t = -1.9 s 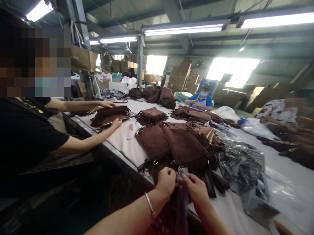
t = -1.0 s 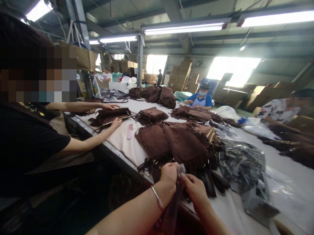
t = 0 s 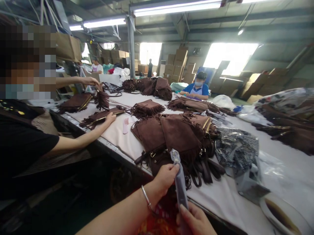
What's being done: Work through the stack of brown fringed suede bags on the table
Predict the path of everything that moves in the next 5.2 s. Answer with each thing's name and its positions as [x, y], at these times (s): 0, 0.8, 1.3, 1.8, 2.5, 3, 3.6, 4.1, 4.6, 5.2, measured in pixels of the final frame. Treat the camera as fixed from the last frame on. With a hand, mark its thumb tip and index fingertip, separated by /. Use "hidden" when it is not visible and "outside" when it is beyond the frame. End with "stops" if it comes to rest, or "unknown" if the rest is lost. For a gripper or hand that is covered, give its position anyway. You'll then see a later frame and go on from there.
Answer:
brown fringed suede bag: [181, 136] [184, 139] [184, 141] [181, 140] [177, 139] [176, 143] [177, 141] hidden hidden [175, 143]
long clear plastic sleeve: [181, 184] [182, 188] [181, 189] [178, 186] [156, 202] [163, 178] hidden hidden hidden [166, 169]
left hand: [181, 165]/[181, 173] [174, 152]/[178, 157] [173, 160]/[179, 170] [165, 158]/[176, 165] [165, 171]/[167, 179] [164, 176]/[166, 181] [164, 173]/[165, 180] unknown
right hand: [180, 203]/[179, 212] [183, 198]/[178, 202] [182, 201]/[178, 207] [179, 201]/[174, 205] [168, 172]/[163, 171] unknown

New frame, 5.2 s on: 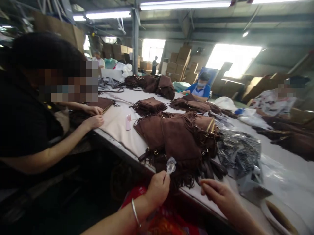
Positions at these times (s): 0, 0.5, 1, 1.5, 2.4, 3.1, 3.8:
brown fringed suede bag: [181, 142] [176, 142] [175, 141] [176, 143] [176, 149] stops
long clear plastic sleeve: [171, 167] [165, 169] [164, 171] [167, 177] [155, 215] [156, 212] [165, 183]
left hand: [168, 174]/[168, 183] [159, 183]/[162, 185] [159, 184]/[159, 185] [164, 183]/[164, 189] [163, 187]/[165, 199] [161, 190]/[162, 194] [162, 201]/[162, 202]
right hand: [205, 185]/[200, 187] [162, 176]/[166, 182] [164, 179]/[167, 184] [165, 185]/[165, 190] [166, 191]/[168, 198] [164, 191]/[164, 194] [164, 193]/[167, 203]

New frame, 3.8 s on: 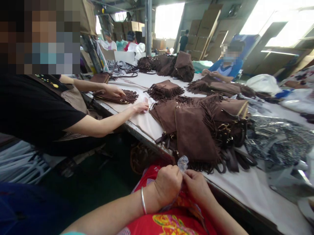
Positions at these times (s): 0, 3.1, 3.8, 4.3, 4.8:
brown fringed suede bag: [195, 134] hidden [203, 138] stops
long clear plastic sleeve: [183, 164] hidden [251, 216] [235, 179] [237, 182]
small translucent wrapping piece: hidden [293, 196] [207, 181] [206, 195] [207, 199]
right hand: [181, 173]/[184, 182] [309, 198]/[289, 191] [211, 180]/[208, 183] [207, 194]/[204, 196] [210, 195]/[205, 197]

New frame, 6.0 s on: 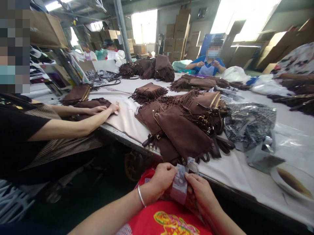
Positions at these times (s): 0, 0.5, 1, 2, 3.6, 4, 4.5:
small translucent wrapping piece: [180, 183] [179, 170] [182, 173] [174, 164] [174, 161] [172, 164] [171, 165]
left hand: [178, 169]/[177, 174] [184, 164]/[182, 174] [188, 161]/[188, 168] [176, 165]/[176, 172] [178, 162]/[172, 172] [175, 162]/[172, 172] [171, 168]/[172, 174]
right hand: [185, 173]/[189, 185] [185, 165]/[184, 170] [193, 171]/[190, 164] [178, 164]/[175, 166] [277, 158]/[271, 161] [261, 168]/[258, 170] [172, 165]/[177, 175]

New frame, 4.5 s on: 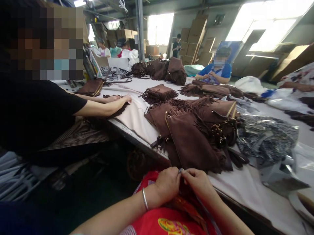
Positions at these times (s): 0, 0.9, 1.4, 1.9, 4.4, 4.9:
brown fringed suede bag: [157, 119] [157, 119] [157, 119] [157, 119] [157, 119] [165, 124]
small translucent wrapping piece: [181, 171] [180, 175] [184, 180] [184, 180] hidden hidden
left hand: [181, 174]/[181, 181] [180, 174]/[180, 182] [186, 180]/[185, 185] [182, 179]/[183, 185] [241, 144]/[241, 147] [160, 121]/[157, 123]
right hand: [183, 171]/[186, 183] [184, 178]/[182, 185] [187, 181]/[183, 183] [188, 182]/[185, 187] unknown

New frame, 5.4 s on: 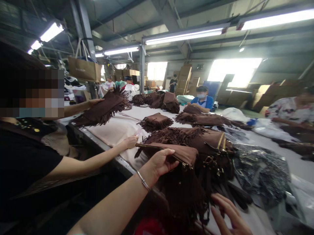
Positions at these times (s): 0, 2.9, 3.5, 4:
brown fringed suede bag: [169, 155] [177, 151] stops
left hand: [174, 152]/[174, 150] [209, 199]/[202, 202] stops
right hand: [212, 212]/[213, 199] [262, 182]/[256, 184] [260, 181]/[262, 185] [258, 178]/[261, 182]

